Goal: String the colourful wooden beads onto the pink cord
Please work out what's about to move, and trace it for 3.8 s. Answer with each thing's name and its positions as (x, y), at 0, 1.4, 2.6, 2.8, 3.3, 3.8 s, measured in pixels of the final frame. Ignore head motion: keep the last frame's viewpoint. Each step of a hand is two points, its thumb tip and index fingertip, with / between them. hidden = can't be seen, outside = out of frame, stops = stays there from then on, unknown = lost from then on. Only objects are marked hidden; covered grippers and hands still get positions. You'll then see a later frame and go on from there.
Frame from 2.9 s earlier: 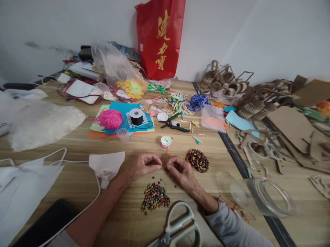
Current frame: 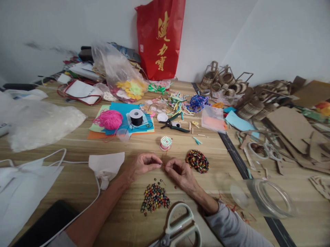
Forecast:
left hand: (161, 166)/(161, 165) (162, 171)/(163, 169) (163, 165)/(162, 168) (163, 165)/(161, 169) (174, 177)/(174, 180) (180, 200)/(190, 196)
right hand: (165, 168)/(167, 172) (164, 169)/(165, 172) (164, 171)/(164, 167) (164, 171)/(164, 169) (171, 162)/(171, 164) (174, 162)/(174, 164)

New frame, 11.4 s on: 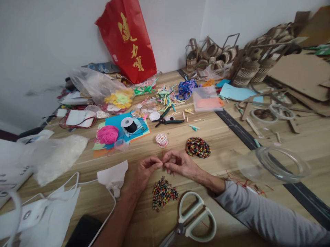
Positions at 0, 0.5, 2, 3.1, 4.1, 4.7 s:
left hand: (163, 165)/(160, 166) (163, 165)/(162, 167) (167, 181)/(167, 186) (163, 165)/(163, 164) stops

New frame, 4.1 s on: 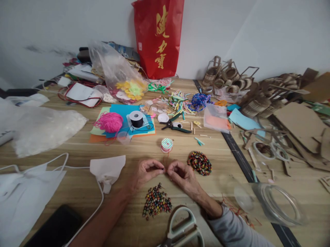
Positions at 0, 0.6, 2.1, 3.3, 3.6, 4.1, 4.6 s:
right hand: (168, 171)/(169, 174) (168, 171)/(169, 174) (165, 174)/(169, 174) (164, 177)/(168, 176) (164, 178)/(168, 176) (168, 171)/(169, 169) (164, 177)/(166, 173)

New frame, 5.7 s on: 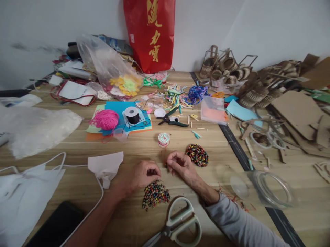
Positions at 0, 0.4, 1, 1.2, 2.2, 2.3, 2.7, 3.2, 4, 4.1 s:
left hand: (158, 177)/(160, 180) (159, 180)/(160, 185) (159, 173)/(161, 176) (160, 167)/(160, 168) (158, 165)/(159, 163) (159, 165)/(160, 164) (159, 165)/(160, 164) (160, 166)/(160, 165) (161, 166)/(159, 167) (161, 165)/(159, 167)

